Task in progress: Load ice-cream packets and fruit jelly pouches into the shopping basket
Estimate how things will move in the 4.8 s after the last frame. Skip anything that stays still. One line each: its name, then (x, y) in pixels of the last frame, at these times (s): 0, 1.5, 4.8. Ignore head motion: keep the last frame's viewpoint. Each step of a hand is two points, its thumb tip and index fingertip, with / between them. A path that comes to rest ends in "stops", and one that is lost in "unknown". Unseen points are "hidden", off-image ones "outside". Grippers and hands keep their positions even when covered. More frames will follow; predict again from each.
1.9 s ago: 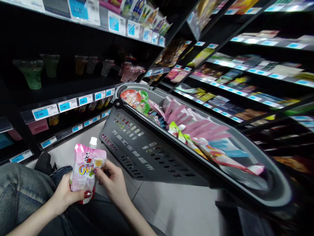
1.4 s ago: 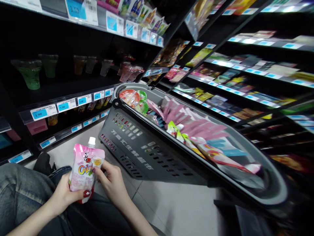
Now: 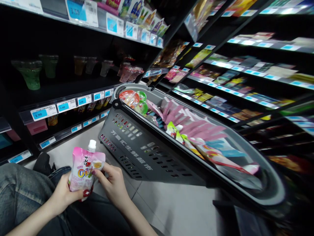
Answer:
right hand: (93, 168)/(93, 174) (93, 168)/(93, 174) (66, 117)/(64, 116)

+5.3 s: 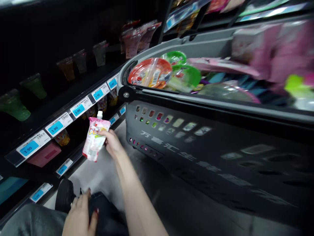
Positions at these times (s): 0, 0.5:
pink jelly pouch: (96, 138) (102, 235)
left hand: (93, 202)/(87, 184) outside/(108, 230)
right hand: (97, 131)/(93, 134) (100, 207)/(101, 211)

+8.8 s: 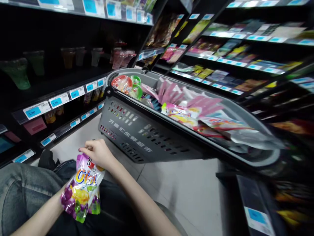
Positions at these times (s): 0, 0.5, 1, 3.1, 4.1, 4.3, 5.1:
purple Cici jelly pouch: (83, 187) (79, 178) (82, 172) (77, 173) (88, 165) (105, 165) (118, 169)
purple Cici jelly pouch: hidden hidden (72, 168) hidden (76, 169) (77, 171) (78, 173)
right hand: (79, 149)/(85, 154) (90, 157)/(96, 162) (93, 160)/(92, 155) (164, 91)/(166, 96) (93, 155)/(94, 160) (102, 156)/(95, 161) (110, 158)/(102, 165)

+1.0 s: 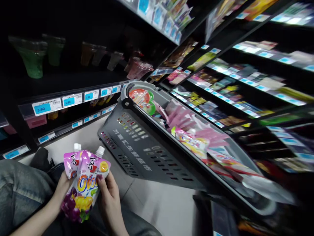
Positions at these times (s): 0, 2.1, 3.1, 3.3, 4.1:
purple Cici jelly pouch: (86, 186) (78, 184) (94, 180) (120, 190) (138, 201)
left hand: (83, 176)/(79, 169) (84, 179)/(79, 170) (72, 161)/(75, 158) (75, 166)/(75, 160) (72, 169)/(72, 163)
right hand: (99, 174)/(96, 166) (194, 118)/(191, 123) (100, 169)/(98, 172) (113, 175)/(104, 177) (123, 180)/(113, 186)

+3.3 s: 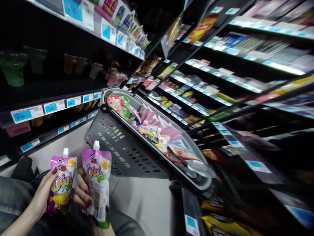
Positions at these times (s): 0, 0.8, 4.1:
purple Cici jelly pouch: (97, 185) (110, 191) (169, 143)
left hand: (59, 170)/(61, 165) (58, 174)/(58, 168) (70, 197)/(79, 200)
right hand: (93, 173)/(85, 177) (100, 176)/(92, 183) unknown

